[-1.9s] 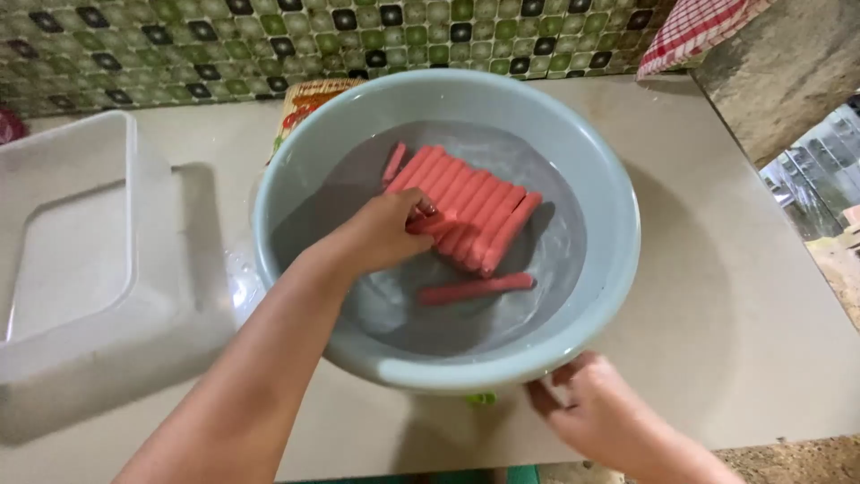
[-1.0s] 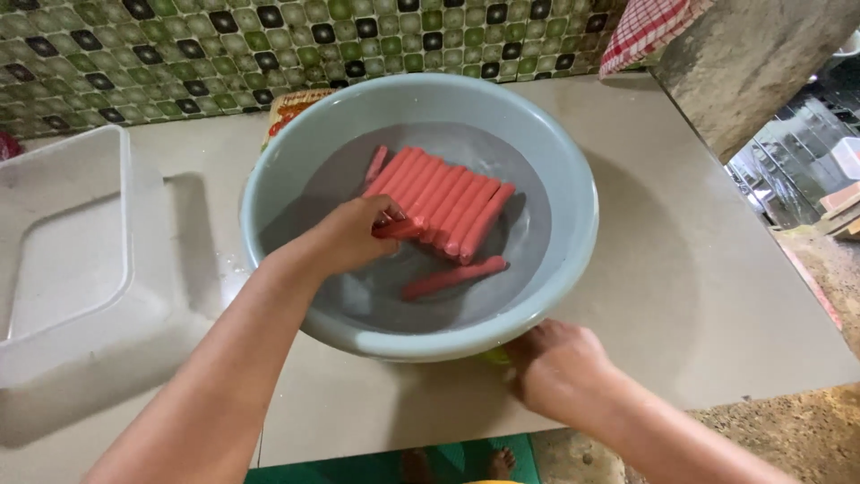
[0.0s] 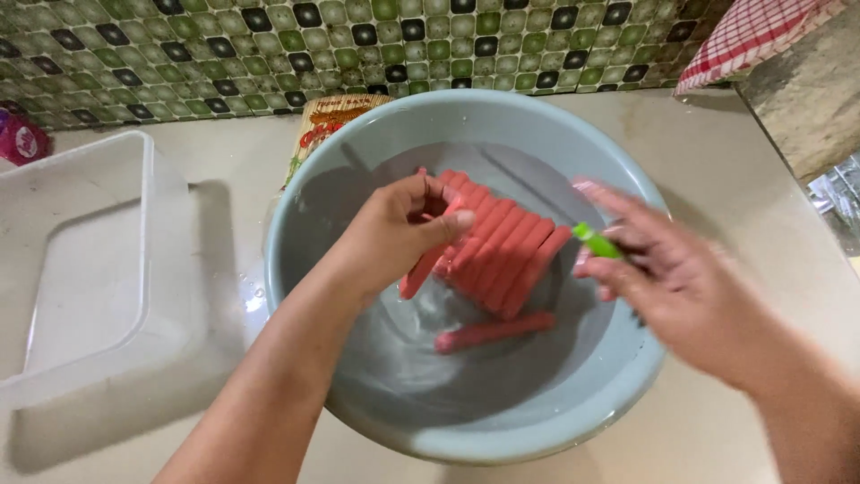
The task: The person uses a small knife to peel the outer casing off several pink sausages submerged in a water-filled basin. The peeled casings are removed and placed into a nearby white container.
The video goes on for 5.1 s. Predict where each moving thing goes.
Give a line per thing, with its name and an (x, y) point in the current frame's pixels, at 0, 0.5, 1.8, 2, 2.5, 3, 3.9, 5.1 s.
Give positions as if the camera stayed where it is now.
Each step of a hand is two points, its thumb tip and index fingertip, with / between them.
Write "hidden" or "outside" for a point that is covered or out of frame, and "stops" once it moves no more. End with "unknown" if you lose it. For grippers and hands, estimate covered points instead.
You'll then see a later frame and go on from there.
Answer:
small knife with green handle: (580, 231) (501, 228) (507, 223) (503, 226) (502, 224) (505, 225) (507, 223) (519, 221)
pink sausage: (422, 266) (408, 232) (414, 193) (410, 193) (414, 192) (413, 188) (419, 187) (464, 221)
left hand: (469, 215)/(456, 217) (424, 180)/(439, 181) (416, 175)/(430, 169) (411, 173)/(424, 168) (418, 177)/(431, 174) (424, 185)/(424, 177) (425, 174)/(436, 175) (480, 225)/(475, 219)
right hand: (593, 274)/(580, 185) (516, 253)/(497, 212) (531, 250)/(507, 214) (529, 251)/(504, 219) (529, 251)/(504, 215) (532, 256)/(504, 216) (534, 251)/(509, 215) (532, 238)/(516, 217)

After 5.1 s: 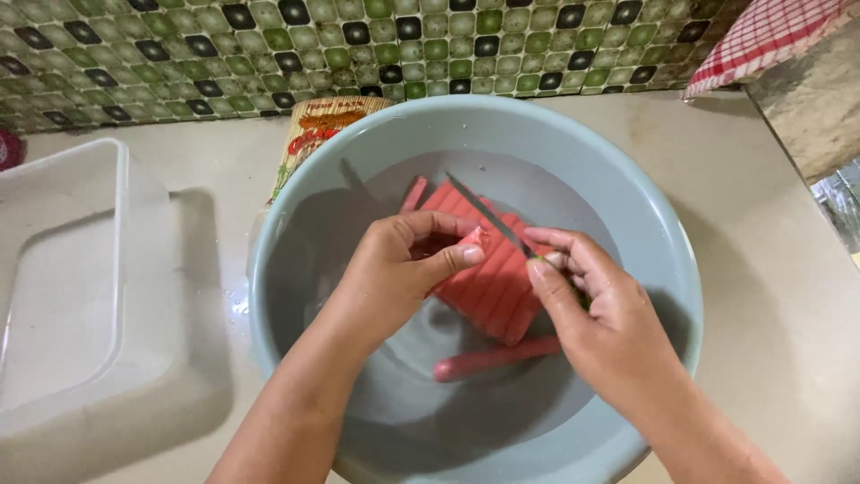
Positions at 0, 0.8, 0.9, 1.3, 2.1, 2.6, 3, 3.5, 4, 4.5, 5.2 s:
small knife with green handle: (524, 249) (494, 251) (497, 254) (499, 254) (517, 272) (528, 255) (516, 263) (526, 260) (569, 239) (622, 216) (739, 153)
pink sausage: (464, 246) (463, 253) (464, 251) (465, 254) (478, 264) (469, 252) (450, 224) (408, 207) (371, 198) (359, 203) (370, 220)
thin clear casing strip: hidden hidden hidden hidden hidden hidden hidden (476, 232) (494, 214) (519, 204) (647, 149)
left hand: (481, 251)/(476, 243) (482, 256)/(468, 250) (483, 256)/(462, 254) (482, 254)/(474, 253) (488, 275)/(485, 257) (501, 280)/(491, 233) (464, 229)/(452, 216) (371, 179)/(393, 169) (307, 175)/(332, 173) (285, 181)/(315, 178) (308, 179)/(335, 177)
right hand: (538, 267)/(520, 240) (513, 263)/(484, 239) (515, 265)/(486, 241) (517, 265)/(490, 243) (519, 262)/(509, 272) (531, 246)/(517, 246) (516, 246)/(510, 242) (527, 252)/(537, 260) (574, 231)/(550, 217) (627, 205)/(622, 206) (758, 152)/(710, 126)

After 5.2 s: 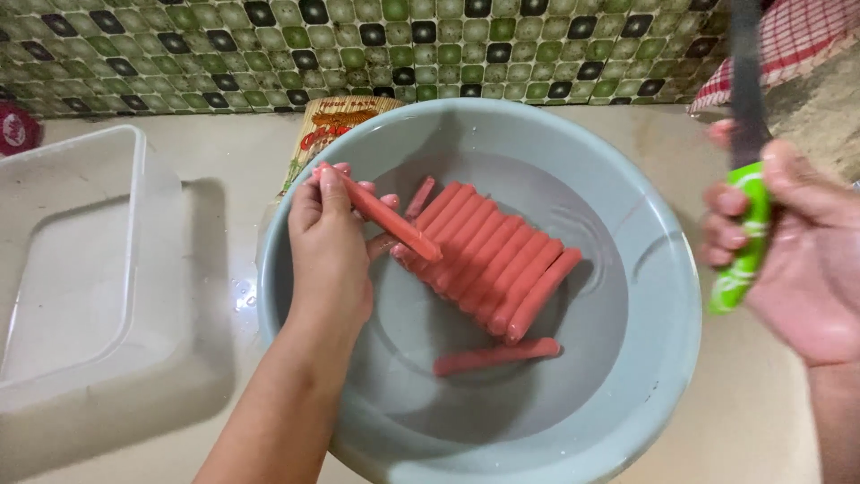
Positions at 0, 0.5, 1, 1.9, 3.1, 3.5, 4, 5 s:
small knife with green handle: (747, 164) (787, 218) (817, 260) (758, 212) (509, 255) (519, 272) (521, 281) (551, 297)
pink sausage: (382, 215) (391, 224) (399, 226) (424, 244) (489, 285) (488, 280) (487, 283) (438, 290)
thin clear casing strip: (658, 155) (718, 187) (761, 210) (716, 294) stops
left hand: (323, 172)/(349, 172) (348, 173)/(368, 171) (355, 172)/(379, 174) (412, 186)/(431, 188) (490, 250)/(504, 260) (492, 271)/(497, 285) (493, 273)/(515, 273) (445, 241)/(464, 236)

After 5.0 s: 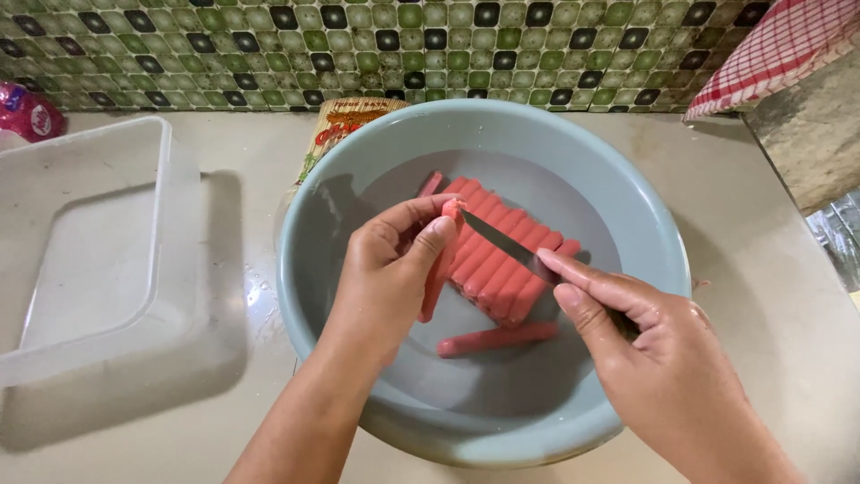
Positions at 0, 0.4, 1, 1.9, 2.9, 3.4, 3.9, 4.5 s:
small knife with green handle: (544, 270) (549, 269) (545, 269) (525, 234) (528, 247) (548, 267) (543, 269) (603, 255)
pink sausage: (441, 262) (443, 236) (452, 230) (504, 246) (502, 249) (495, 239) (464, 216) (390, 209)
left hand: (449, 217)/(466, 215) (450, 211)/(466, 203) (459, 223)/(473, 216) (500, 248)/(495, 203) (511, 258)/(502, 227) (513, 247)/(502, 229) (470, 214)/(472, 198) (340, 168)/(369, 152)
right hand: (563, 294)/(540, 260) (570, 293)/(546, 259) (565, 292)/(539, 260) (547, 250)/(533, 271) (545, 258)/(524, 243) (551, 245)/(554, 264) (547, 246)/(556, 260) (608, 237)/(617, 248)

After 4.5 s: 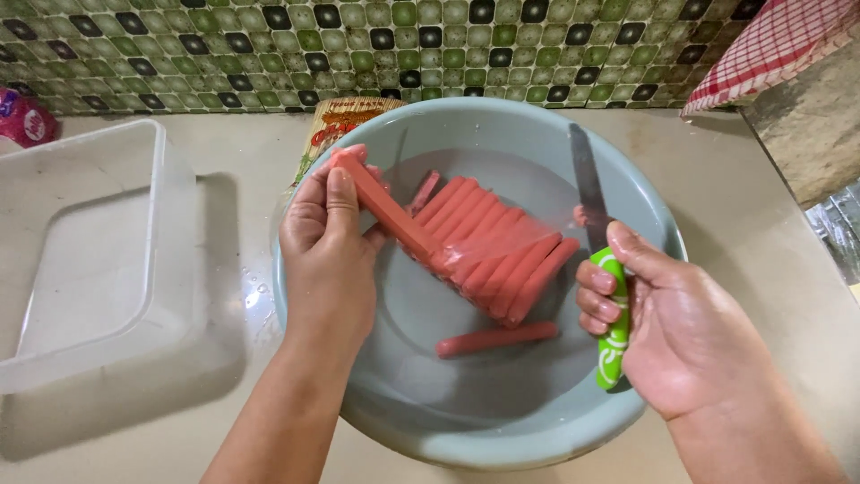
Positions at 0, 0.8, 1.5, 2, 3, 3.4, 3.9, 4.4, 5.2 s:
small knife with green handle: (602, 254) (647, 237) (857, 217) (742, 295) (741, 222) (506, 224) (511, 234) (550, 269) (579, 260)
pink sausage: (386, 211) (399, 236) (423, 282) (425, 285) (468, 252) (478, 268) (486, 260) (487, 250) (432, 229)
thin clear casing strip: (511, 238) (593, 212) (747, 176) (711, 273) (709, 286) stops
left hand: (334, 171)/(363, 155) (366, 186)/(393, 174) (435, 224)/(451, 229) (441, 228)/(456, 233) (486, 250)/(485, 238) (517, 257)/(505, 246) (520, 260)/(510, 246) (514, 247)/(506, 235) (370, 196)/(374, 182)
right hand: (607, 236)/(616, 247) (653, 217)/(658, 230) outside/(856, 177) (746, 276)/(734, 275) (746, 206)/(713, 214) (551, 253)/(513, 234) (536, 246)/(505, 235) (547, 246)/(529, 244) (580, 234)/(582, 253)

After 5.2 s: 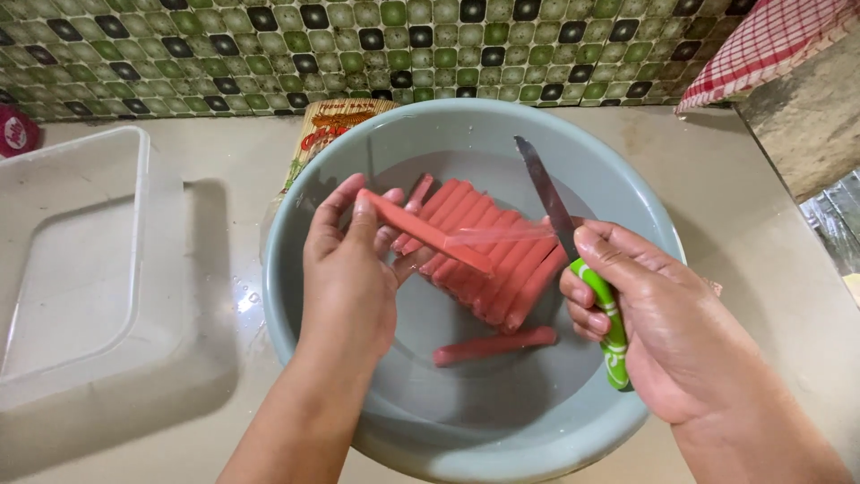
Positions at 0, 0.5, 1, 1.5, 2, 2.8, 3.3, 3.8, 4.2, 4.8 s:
small knife with green handle: (576, 263) (615, 248) (687, 227) (789, 201) (821, 258) (729, 255) (695, 210) (584, 241) (542, 256) (554, 258)
pink sausage: (426, 234) (413, 233) (404, 235) (408, 239) (411, 241) (430, 229) (472, 254) (409, 246) (189, 331) (196, 410)
translucent white plastic container: (79, 262) (79, 262) (79, 262) (79, 262) (79, 262) (79, 262) (79, 262) (79, 262) (51, 267) (133, 285)
thin clear casing strip: (504, 233) (522, 219) (576, 207) (694, 181) (710, 206) (654, 213) stops
left hand: (362, 202)/(366, 186) (373, 215)/(353, 202) (362, 227)/(345, 211) (367, 230)/(350, 213) (371, 229)/(355, 210) (391, 207)/(368, 200) (454, 224)/(435, 220) (371, 167)/(366, 178) (181, 237)/(149, 279) (243, 343)/(219, 365)
right hand: (577, 238)/(580, 256) (620, 224)/(630, 239) (696, 204)/(725, 233) (811, 177)/(785, 178) (821, 186)/(794, 203) (741, 255)/(728, 285) (709, 213)/(674, 219) (605, 247)/(588, 275) (558, 260)/(548, 264) (564, 265)/(555, 271)

